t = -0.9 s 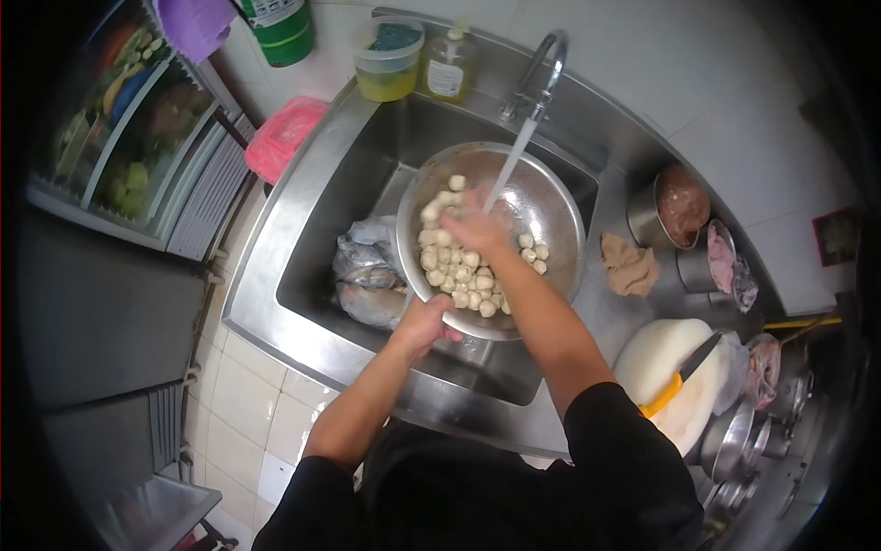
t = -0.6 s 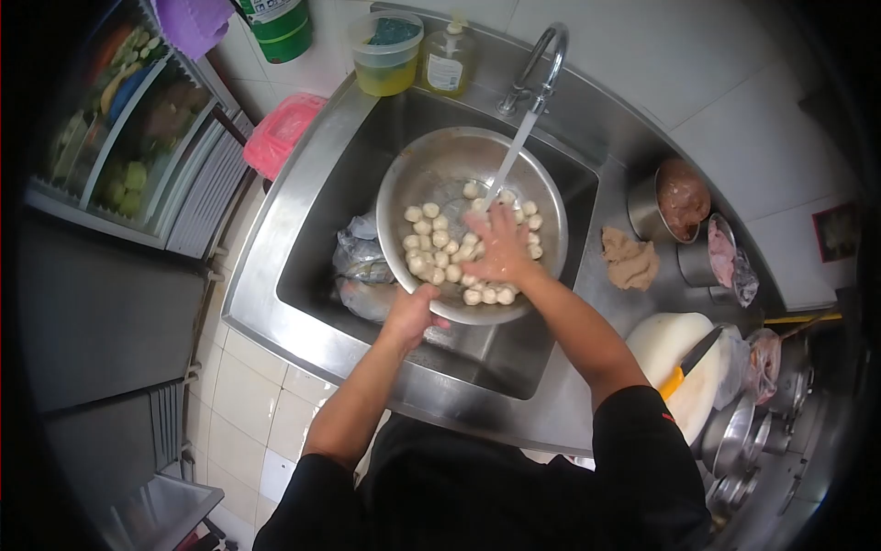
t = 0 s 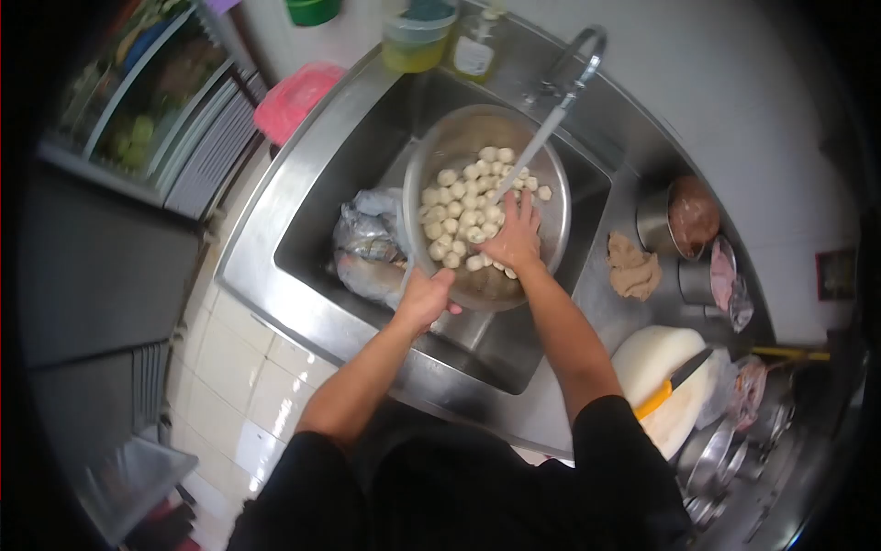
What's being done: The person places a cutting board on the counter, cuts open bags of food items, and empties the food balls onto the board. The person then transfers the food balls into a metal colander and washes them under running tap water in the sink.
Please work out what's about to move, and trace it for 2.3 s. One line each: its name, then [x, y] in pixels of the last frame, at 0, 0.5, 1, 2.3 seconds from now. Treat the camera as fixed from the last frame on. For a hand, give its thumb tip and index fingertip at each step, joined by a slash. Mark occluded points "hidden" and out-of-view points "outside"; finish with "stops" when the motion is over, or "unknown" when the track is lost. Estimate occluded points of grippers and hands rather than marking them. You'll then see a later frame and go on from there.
round metal colander: [487, 208] [479, 221] [452, 204] [470, 208]
bunch of white food balls: [475, 207] [464, 208] [454, 203] [457, 217]
left hand: [451, 270]/[448, 252] [446, 277]/[443, 259] [425, 260]/[428, 243] [440, 268]/[443, 253]
right hand: [480, 240]/[510, 197] [450, 236]/[464, 185] [461, 258]/[462, 209] [447, 209]/[498, 172]

